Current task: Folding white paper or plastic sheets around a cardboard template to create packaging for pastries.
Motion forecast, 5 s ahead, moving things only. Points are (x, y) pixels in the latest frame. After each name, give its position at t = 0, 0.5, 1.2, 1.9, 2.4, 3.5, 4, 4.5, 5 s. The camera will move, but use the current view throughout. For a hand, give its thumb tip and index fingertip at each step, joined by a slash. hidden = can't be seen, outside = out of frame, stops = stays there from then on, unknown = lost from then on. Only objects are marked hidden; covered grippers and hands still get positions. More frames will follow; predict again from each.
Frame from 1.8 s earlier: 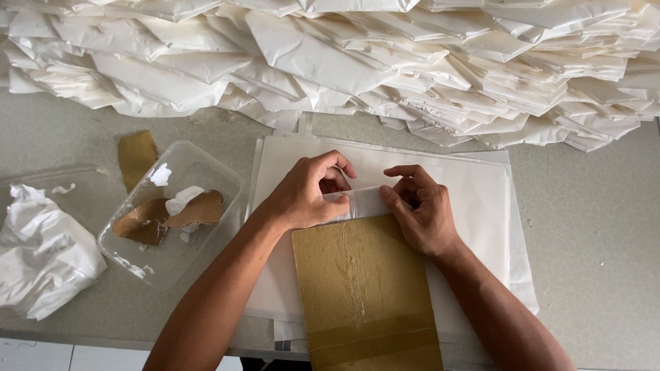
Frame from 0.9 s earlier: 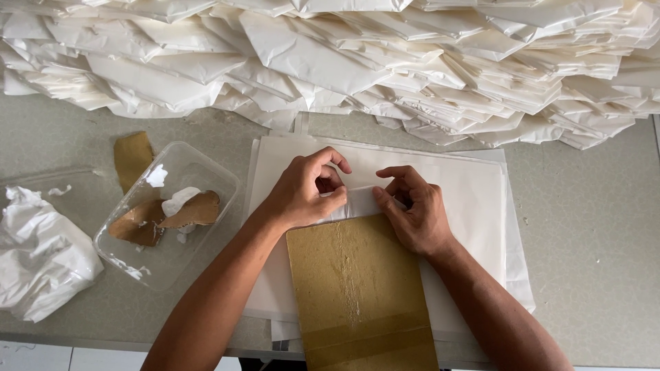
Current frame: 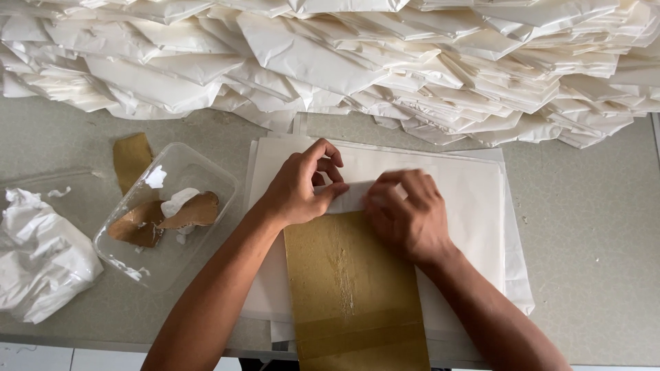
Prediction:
folded white paper bag: (351, 200) (340, 220) (341, 230) (337, 185) (348, 175) (349, 189) (332, 179) stops
gold cardboard template: (355, 294) (352, 315) (391, 292) (388, 245) (390, 221) (398, 244) (383, 233) (384, 237) (385, 239)
left hand: (343, 188)/(340, 167) (343, 185)/(337, 169) (272, 174)/(250, 156) (279, 126)/(279, 127) (304, 146)/(296, 150) (300, 150)/(305, 139) (250, 134)/(266, 108) (251, 139)/(266, 122) (255, 135)/(269, 118)
right hand: (365, 197)/(373, 196) (348, 245)/(378, 248) (420, 248)/(431, 232) (417, 184)/(433, 169) (403, 187)/(420, 154) (435, 208)/(433, 162) (424, 206)/(424, 167) (405, 218)/(418, 168) (393, 224)/(418, 168)

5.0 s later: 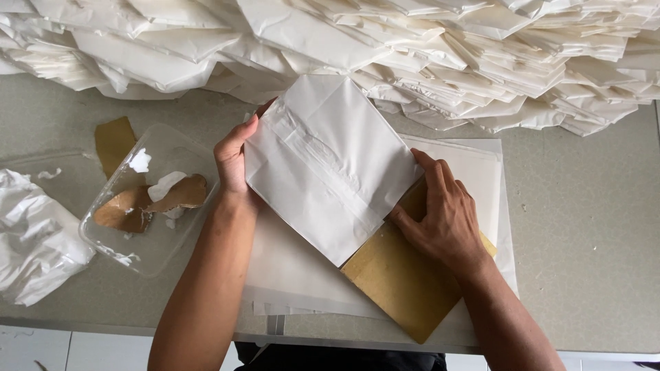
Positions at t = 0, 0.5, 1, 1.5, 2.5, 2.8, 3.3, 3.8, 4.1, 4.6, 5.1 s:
folded white paper bag: (330, 167) (332, 169) (334, 171) (339, 176) (338, 179) stops
left hand: (250, 116)/(265, 99) (255, 116)/(270, 97) (257, 119)/(271, 100) (277, 135)/(289, 109) (285, 133)/(293, 115) (288, 138)/(281, 98) (295, 150)/(289, 130) (298, 150)/(290, 132) (300, 150)/(293, 133) (299, 147)/(296, 130) (280, 131)/(289, 129)
right hand: (390, 209)/(417, 152) (391, 203)/(419, 153) (391, 203)/(420, 153) (399, 202)/(418, 157) (384, 200)/(417, 166) (385, 202)/(416, 165) (383, 203)/(413, 166) (391, 205)/(412, 167) (389, 202)/(403, 157) (383, 198)/(407, 161) (385, 196)/(408, 161)

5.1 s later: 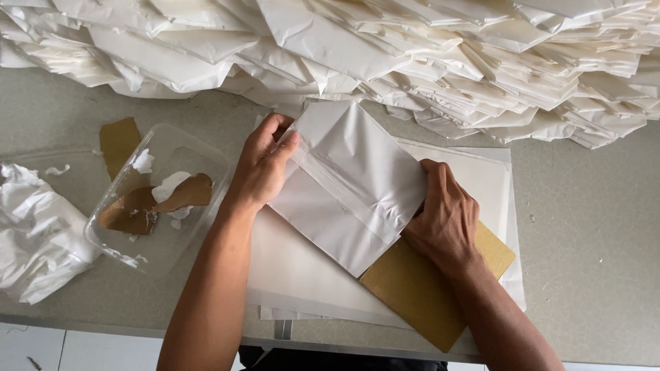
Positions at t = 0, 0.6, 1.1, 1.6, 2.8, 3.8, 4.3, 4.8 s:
folded white paper bag: (348, 185) (351, 188) (159, 138) (364, 189) (353, 228) (354, 226) (355, 229) (366, 233)
gold cardboard template: (398, 240) (407, 252) (457, 265) (405, 315) stops
left hand: (293, 133)/(302, 132) (284, 130)/(285, 140) (37, 153)/(35, 144) (278, 124)/(278, 125) (323, 153)/(332, 141) (328, 151)/(321, 144) (329, 141)/(328, 155) (332, 158)/(317, 156)
right hand: (395, 202)/(420, 168) (420, 215)/(437, 166) (501, 246)/(520, 221) (433, 208)/(434, 189) (397, 155)/(393, 166) stops

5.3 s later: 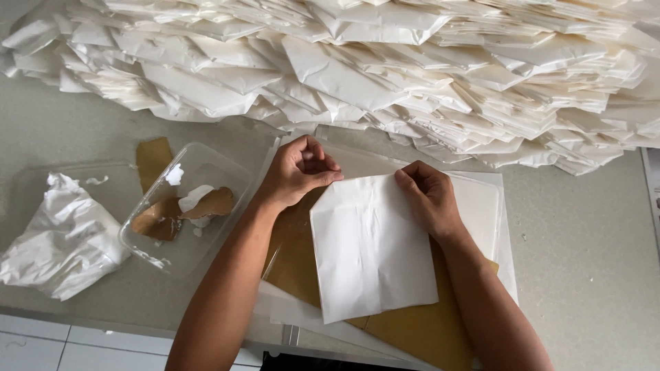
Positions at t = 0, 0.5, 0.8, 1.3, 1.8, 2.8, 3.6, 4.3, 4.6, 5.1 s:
folded white paper bag: (372, 247) (370, 238) (359, 237) (350, 248) (351, 268) (355, 181) (354, 176) stops
left hand: (339, 177)/(324, 165) (336, 172)/(332, 150) (331, 170)/(327, 147) (326, 177)/(328, 153) (344, 206)/(353, 196) (305, 162)/(304, 155) (311, 169)/(309, 162) stops
right hand: (401, 171)/(398, 182) (403, 169)/(398, 178) (405, 173)/(394, 182) (392, 183)/(390, 192) (384, 199)/(383, 188) (422, 171)/(439, 165) (412, 173)/(420, 164) (416, 173)/(424, 170) (413, 175)/(419, 177) (424, 171)/(426, 171)

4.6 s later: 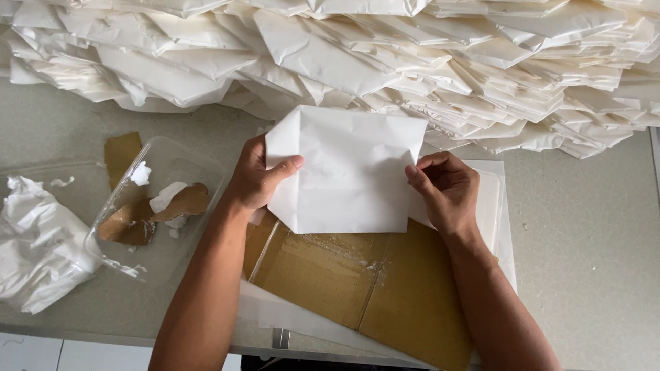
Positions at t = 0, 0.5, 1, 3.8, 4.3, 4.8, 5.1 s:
folded white paper bag: (346, 170) (349, 170) (358, 178) (359, 254) (380, 284) (350, 224) hidden
left hand: (299, 164)/(295, 160) (301, 163)/(296, 160) (306, 157)/(300, 157) (310, 168)/(312, 163) (378, 213)/(388, 201) (350, 161)/(343, 155) unknown
right hand: (409, 167)/(415, 169) (421, 163)/(423, 162) (443, 180)/(411, 168) outside (422, 230)/(417, 203) (415, 167)/(410, 155) outside

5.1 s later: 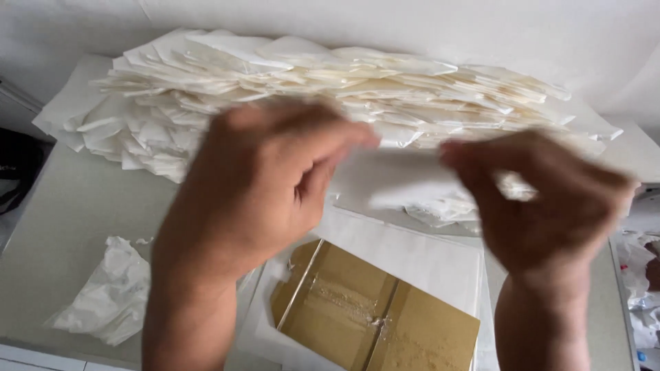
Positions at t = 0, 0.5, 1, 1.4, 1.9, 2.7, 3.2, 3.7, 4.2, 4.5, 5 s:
folded white paper bag: (397, 177) (324, 6) (288, 51) (269, 49) hidden hidden hidden hidden hidden hidden hidden
gold cardboard template: (379, 317) (379, 317) (379, 317) (379, 317) (379, 327) (394, 255) (387, 260) (371, 265) (376, 263) stops
flat white paper sheet: (407, 263) (407, 263) (407, 263) (407, 263) (407, 263) (407, 263) (407, 263) (407, 263) (407, 263) (407, 263) (434, 325)
left hand: (350, 142)/(367, 146) (246, 25)/(279, 11) (250, 63)/(265, 58) (292, 149)/(302, 132) (339, 269)/(334, 236) (336, 243)/(320, 256) (332, 266)/(328, 264) (336, 258)/(318, 229) (348, 224)/(340, 217) (350, 223)/(343, 218) (352, 224)/(345, 218)
right hand: (447, 143)/(458, 147) (387, 3)/(371, 18) (324, 58)/(315, 56) (358, 190)/(356, 178) (400, 319)/(416, 283) (470, 262)/(525, 224) (440, 236)/(445, 231) (418, 238)/(422, 230) (430, 281)/(436, 260) (430, 281)/(433, 257) (456, 276)/(476, 259)

